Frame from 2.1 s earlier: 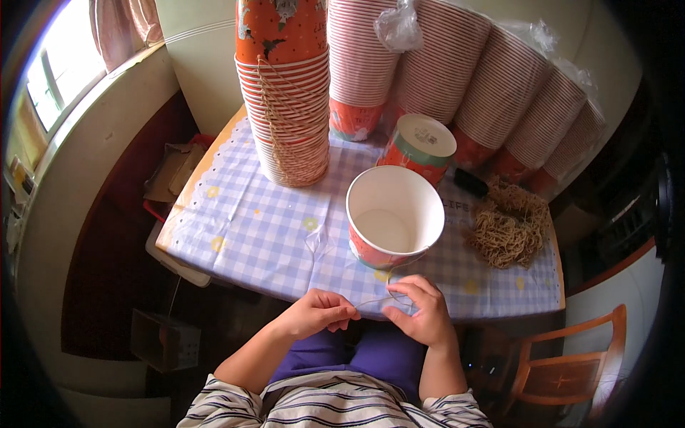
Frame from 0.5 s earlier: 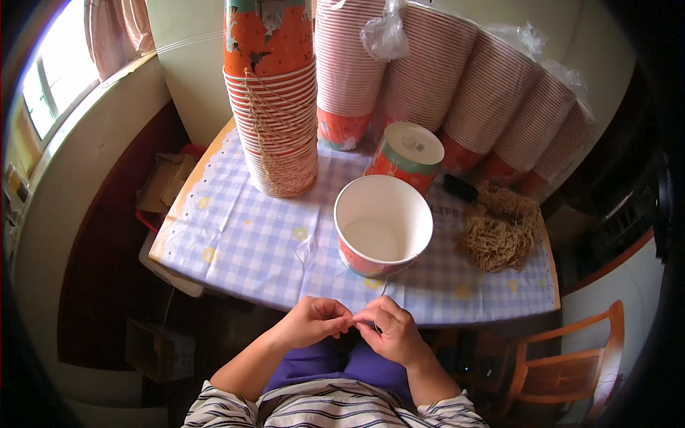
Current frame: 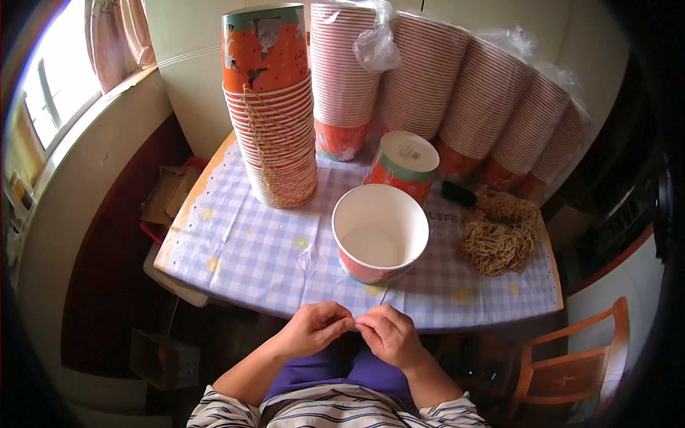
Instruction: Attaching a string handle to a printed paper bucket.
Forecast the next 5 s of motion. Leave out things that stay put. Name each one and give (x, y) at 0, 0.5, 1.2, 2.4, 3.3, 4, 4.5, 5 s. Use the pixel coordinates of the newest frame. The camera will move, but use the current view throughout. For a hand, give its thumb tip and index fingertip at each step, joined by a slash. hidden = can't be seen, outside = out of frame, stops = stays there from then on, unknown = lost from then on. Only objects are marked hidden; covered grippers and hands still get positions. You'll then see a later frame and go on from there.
piece of tan twine: (355, 322) (353, 323) (353, 267) (415, 257) (415, 246) (417, 249) (413, 216) (375, 258)
left hand: (349, 321)/(351, 323) (347, 324)/(348, 321) (316, 285)/(315, 283) (357, 266)/(359, 262) (359, 273)/(363, 265) (342, 260)/(353, 240) (348, 282)/(348, 272) (360, 275)/(357, 270)
right hand: (359, 325)/(361, 320) (357, 326)/(360, 320) (354, 276)/(357, 271) (418, 258)/(420, 259) (418, 248)/(420, 249) (423, 250)/(426, 249) (420, 213)/(419, 211) (380, 259)/(379, 257)

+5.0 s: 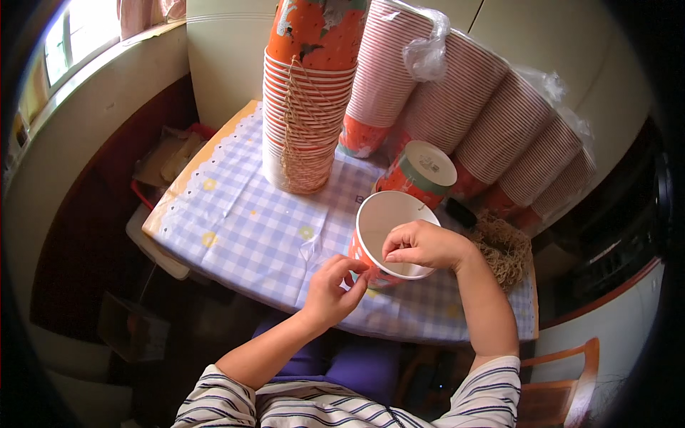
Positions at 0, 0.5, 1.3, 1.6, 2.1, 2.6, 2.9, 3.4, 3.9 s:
piece of tan twine: (384, 260) (382, 262) (380, 262) (382, 258) (385, 268) (382, 274) (380, 282) stops
left hand: (366, 275)/(365, 269) (368, 275)/(366, 268) (377, 278)/(370, 269) (376, 278)/(369, 269) (384, 279)/(383, 263) (378, 281)/(375, 276) (375, 288)/(370, 284) stops
right hand: (390, 262)/(388, 260) (388, 264)/(385, 261) (387, 263)/(385, 261) (389, 258)/(388, 257) (395, 273)/(393, 263) (389, 284)/(392, 274) (387, 286)/(389, 277) (387, 283)/(390, 275) (390, 287)/(389, 281)

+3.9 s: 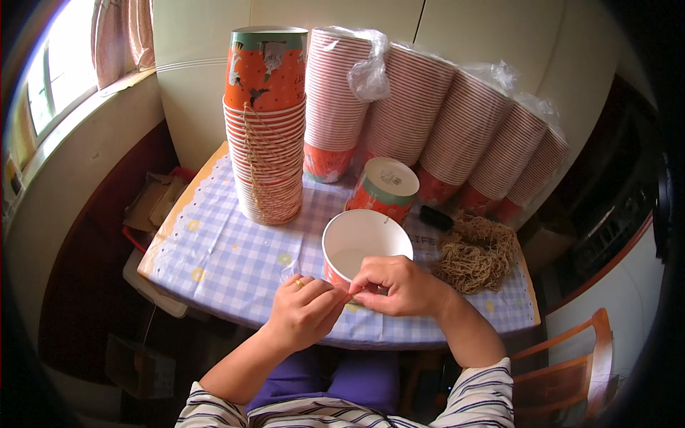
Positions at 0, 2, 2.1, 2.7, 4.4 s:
piece of tan twine: (350, 293) (358, 271) (357, 271) (354, 275) (350, 277)
left hand: (344, 300)/(343, 295) (330, 296)/(329, 287) (331, 297)/(331, 288) (340, 295)/(338, 287) (349, 291)/(344, 287)
right hand: (358, 298)/(355, 292) (364, 269)/(365, 267) (363, 269)/(364, 268) (359, 278)/(360, 276) (357, 281)/(350, 277)

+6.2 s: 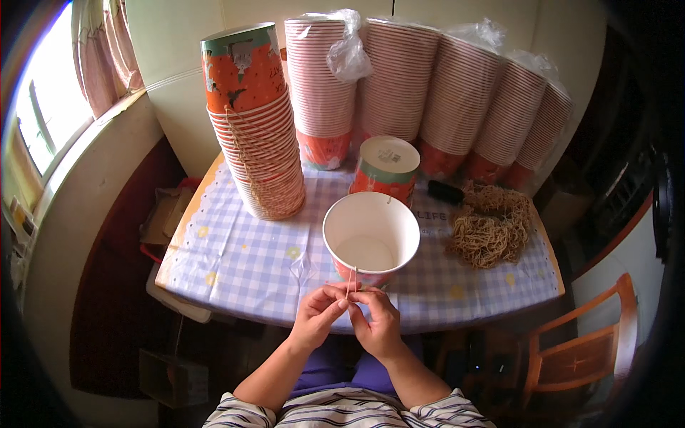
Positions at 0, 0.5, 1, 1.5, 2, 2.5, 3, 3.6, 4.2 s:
left hand: (343, 301)/(344, 301) (348, 302)/(349, 301) (352, 303)/(349, 299) (352, 306)/(350, 298) (347, 294)/(343, 277) (342, 286)/(341, 277) (340, 285)/(339, 282) (347, 287)/(345, 280) (349, 294)/(345, 289)
right hand: (350, 305)/(352, 295) (358, 304)/(360, 298) (355, 299)/(359, 293) (353, 297)/(356, 294) (355, 294)/(359, 288) (351, 290)/(355, 284) (349, 293)/(354, 288) (354, 288)/(358, 284) (360, 293)/(361, 288)

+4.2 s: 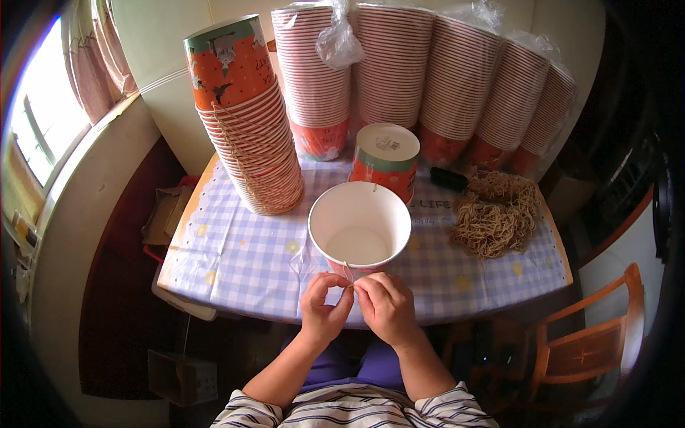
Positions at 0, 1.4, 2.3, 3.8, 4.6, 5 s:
piece of tan twine: (349, 276) (360, 272) (348, 272) (333, 275) (335, 266) (343, 266)
left hand: (349, 289)/(344, 284) (345, 285)/(346, 271) (342, 292)/(342, 287) (328, 282)/(326, 278) (307, 259)/(312, 257) (306, 261)/(311, 260)
right hand: (360, 288)/(361, 283) (378, 280)/(380, 274) (364, 276)/(373, 271) (377, 221)/(371, 212) (329, 241)/(352, 269) (356, 254)/(365, 253)

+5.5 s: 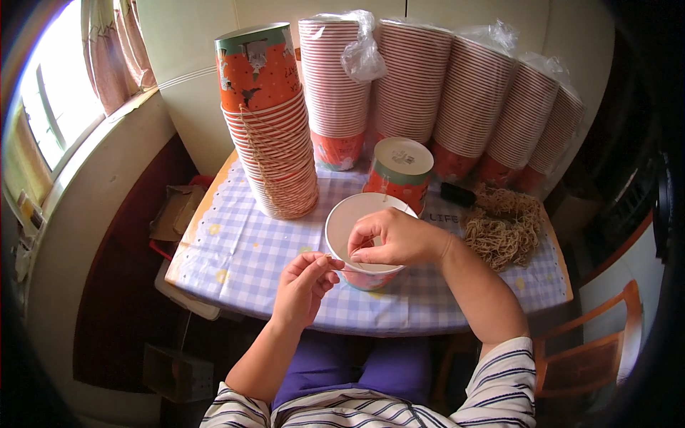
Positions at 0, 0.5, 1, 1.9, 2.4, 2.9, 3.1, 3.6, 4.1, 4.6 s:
left hand: (321, 258)/(326, 259) (332, 267)/(339, 266) (338, 276)/(346, 273) (334, 271)/(343, 271) (336, 273)/(339, 272) (347, 284)/(341, 280) (344, 284)/(340, 279) (346, 284)/(339, 279) (345, 283)/(340, 270) (344, 286)/(347, 282)
right hand: (356, 260)/(356, 255) (338, 268)/(335, 262) (330, 269)/(332, 263) (342, 271)/(345, 265) (364, 288)/(364, 285) (369, 290)/(372, 286) (367, 292)/(370, 285) (372, 291)/(377, 280) (366, 288)/(368, 280) (365, 290)/(367, 284)

